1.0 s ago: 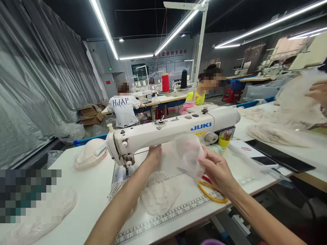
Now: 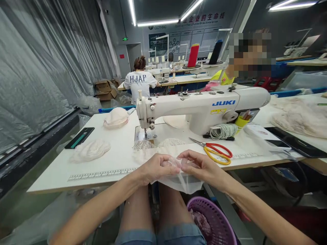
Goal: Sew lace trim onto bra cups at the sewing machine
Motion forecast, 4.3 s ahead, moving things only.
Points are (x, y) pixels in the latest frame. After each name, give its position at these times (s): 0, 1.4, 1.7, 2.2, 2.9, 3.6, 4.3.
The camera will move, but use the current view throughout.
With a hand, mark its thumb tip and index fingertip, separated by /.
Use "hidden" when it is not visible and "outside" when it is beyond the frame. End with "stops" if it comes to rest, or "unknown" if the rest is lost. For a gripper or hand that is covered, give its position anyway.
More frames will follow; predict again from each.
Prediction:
sheer mesh cup lining: (181, 176) (163, 184) (174, 146) (179, 152) (190, 149) stops
sheer mesh cup lining: hidden hidden hidden hidden hidden (180, 122) (193, 125)
stack of white lace cup pieces: (171, 148) (171, 148) (171, 148) (176, 153) (189, 149) stops
left hand: (183, 169)/(180, 169) (161, 160)/(165, 156) (166, 142)/(168, 138) (168, 154)/(171, 152) (185, 154)/(185, 151) (177, 128)/(177, 127) (193, 121)/(191, 124)
right hand: (181, 166)/(178, 161) (170, 164)/(175, 169) (181, 138)/(186, 143) (193, 142)/(193, 139) (188, 132)/(186, 131) (184, 120)/(184, 125) (204, 125)/(199, 132)

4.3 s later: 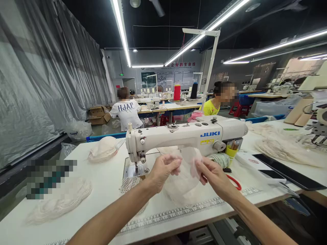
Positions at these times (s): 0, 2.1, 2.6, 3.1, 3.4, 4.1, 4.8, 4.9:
sheer mesh cup lining: (184, 171) (244, 244) (283, 174) (256, 170) stops
sheer mesh cup lining: hidden hidden hidden hidden (172, 156) (173, 178) outside outside
right hand: (196, 161)/(192, 169) (242, 232)/(244, 236) (262, 154)/(265, 161) (225, 178)/(220, 183) (176, 158)/(175, 155) (181, 179)/(178, 190) (160, 210)/(168, 223) (160, 212)/(167, 224)

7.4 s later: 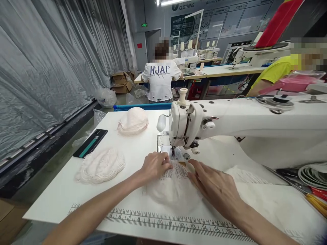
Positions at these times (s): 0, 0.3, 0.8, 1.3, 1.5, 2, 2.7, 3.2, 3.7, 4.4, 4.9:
sheer mesh cup lining: (174, 189) (166, 187) (167, 181) (172, 171) (171, 166) (177, 169) (178, 172) (175, 172) (176, 172) (175, 172) (175, 166)
white lace cup piece: (174, 182) (167, 180) (168, 173) (173, 167) (171, 164) (177, 161) (177, 163) (175, 163) (175, 162) (175, 163) (174, 159)
left hand: (173, 165)/(167, 165) (173, 163)/(167, 164) (165, 153)/(165, 154) (172, 158)/(172, 159) (172, 154)/(171, 154) (176, 171)/(174, 171) (168, 166)/(173, 170) (170, 175)/(173, 179) (171, 176)/(173, 180) (172, 180)/(177, 180) (176, 180)/(178, 177)
right hand: (193, 171)/(189, 165) (176, 181)/(174, 177) (175, 182)/(176, 169) (179, 169)/(178, 161) (180, 163)/(177, 155) (181, 188)/(180, 175) (184, 173)/(182, 175) (185, 177)/(181, 183) (182, 187)/(182, 190) (183, 199)/(188, 197) (186, 199)/(179, 173)

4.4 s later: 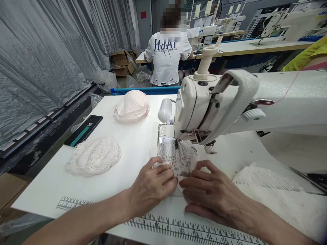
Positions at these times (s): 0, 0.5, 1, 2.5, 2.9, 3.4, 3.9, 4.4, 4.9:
sheer mesh cup lining: (178, 170) (178, 163) (173, 147) (168, 139) (161, 151) (166, 211) outside outside outside
white lace cup piece: (178, 159) (178, 154) (174, 144) (168, 138) (164, 149) (166, 216) outside outside outside
left hand: (173, 179)/(179, 179) (178, 180)/(181, 176) (174, 153)/(178, 152) (173, 155)/(174, 149) (181, 190)/(170, 178) (176, 175)/(170, 174) (171, 216)/(167, 218) outside outside
right hand: (186, 205)/(191, 201) (191, 212)/(182, 172) (181, 166)/(181, 144) (188, 167)/(185, 157) (188, 160)/(189, 155) (184, 175)/(179, 166) outside/(169, 197) outside/(182, 243) outside

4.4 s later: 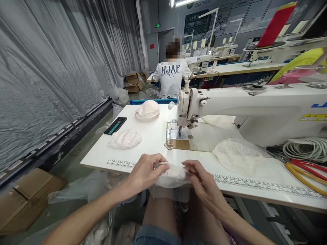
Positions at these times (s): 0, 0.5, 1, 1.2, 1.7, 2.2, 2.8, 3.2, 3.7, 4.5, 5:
sheer mesh cup lining: (171, 180) (175, 200) (181, 216) (181, 211) (183, 217) (189, 220) (195, 234) (193, 229) (191, 232) (187, 227) (183, 225)
white lace cup piece: (172, 176) (175, 196) (182, 212) (181, 210) (184, 215) (187, 218) (194, 231) (193, 226) (192, 232) (187, 225) (182, 223)
left hand: (169, 165)/(168, 169) (172, 189)/(174, 192) (179, 205)/(179, 210) (178, 207)/(179, 208) (182, 207)/(180, 215) (185, 216)/(181, 215) (186, 210)/(181, 220) (186, 211)/(186, 220) (196, 224)/(191, 228) (181, 230)/(185, 217) (177, 230)/(183, 214)
right hand: (189, 172)/(183, 165) (185, 197)/(180, 195) (191, 223)/(191, 222) (189, 216)/(193, 224) (190, 222)/(193, 223) (192, 229)/(192, 227) outside (202, 237)/outside (200, 243)/(196, 238) (195, 231)/(197, 238) (189, 229)/(194, 238)

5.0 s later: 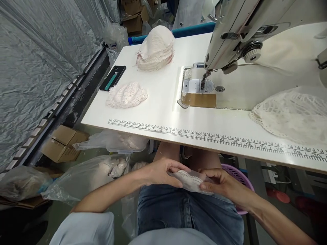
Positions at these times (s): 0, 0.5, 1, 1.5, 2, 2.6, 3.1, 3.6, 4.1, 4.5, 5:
sheer mesh cup lining: (192, 182) (189, 180) (189, 180) (189, 183) (207, 194) (194, 187) (183, 131) (184, 110) (196, 98) (191, 99) (191, 97)
white lace cup piece: (191, 180) (189, 179) (188, 178) (192, 184) (204, 191) (197, 187) (187, 130) (190, 105) (199, 98) (192, 98) (192, 96)
left hand: (185, 187)/(193, 173) (181, 179)/(190, 174) (192, 187)/(192, 179) (190, 185)/(190, 183) (203, 186)/(195, 181) (199, 180)/(192, 177) (191, 110)/(193, 113) (191, 85)/(201, 84) (194, 90)/(201, 93) (191, 82)/(198, 88) (192, 84)/(201, 87)
right hand: (199, 186)/(202, 191) (196, 185)/(197, 189) (195, 185)/(196, 189) (206, 200)/(202, 198) (205, 178)/(197, 162) (206, 180)/(200, 181) (222, 135)/(206, 136) (215, 98)/(204, 105) (219, 96)/(205, 100) (224, 93)/(208, 90) (220, 90)/(207, 92)

